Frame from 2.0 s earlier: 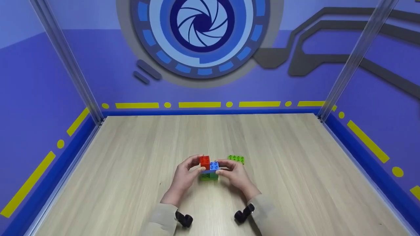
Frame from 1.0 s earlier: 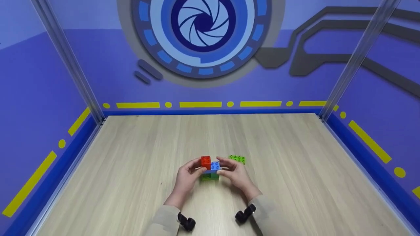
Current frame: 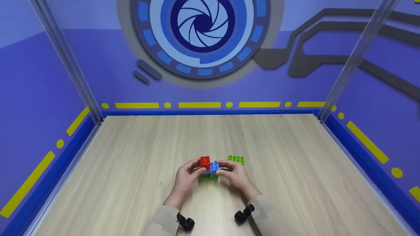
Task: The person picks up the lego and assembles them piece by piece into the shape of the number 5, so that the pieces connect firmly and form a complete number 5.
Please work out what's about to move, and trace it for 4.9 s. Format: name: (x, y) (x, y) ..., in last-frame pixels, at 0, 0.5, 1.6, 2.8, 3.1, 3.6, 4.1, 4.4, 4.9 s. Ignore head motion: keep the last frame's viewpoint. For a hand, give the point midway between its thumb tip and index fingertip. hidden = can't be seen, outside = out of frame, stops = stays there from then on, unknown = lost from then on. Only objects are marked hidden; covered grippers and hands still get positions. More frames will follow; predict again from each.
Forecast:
right hand: (218, 168) (218, 168) (218, 168) (230, 160) (240, 156) (243, 158) (241, 162) stops

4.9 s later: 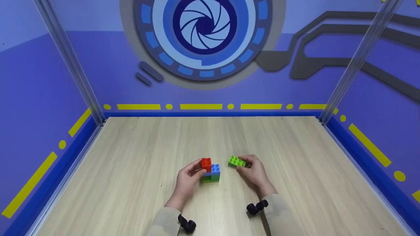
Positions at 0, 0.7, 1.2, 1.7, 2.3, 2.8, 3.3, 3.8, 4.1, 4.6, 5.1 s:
lime green flat lego plate: (238, 162) (233, 158) (228, 158) (220, 157) (212, 160) stops
right hand: (240, 164) (236, 161) (232, 161) (223, 160) (215, 162) (214, 163) (214, 163) (214, 163) (214, 163) (214, 163) (219, 163)

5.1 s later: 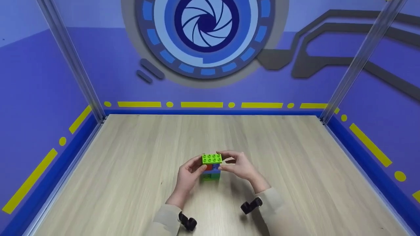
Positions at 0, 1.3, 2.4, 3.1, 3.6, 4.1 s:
lime green flat lego plate: (212, 158) (212, 158) (212, 158) (212, 158) (212, 153) (211, 150)

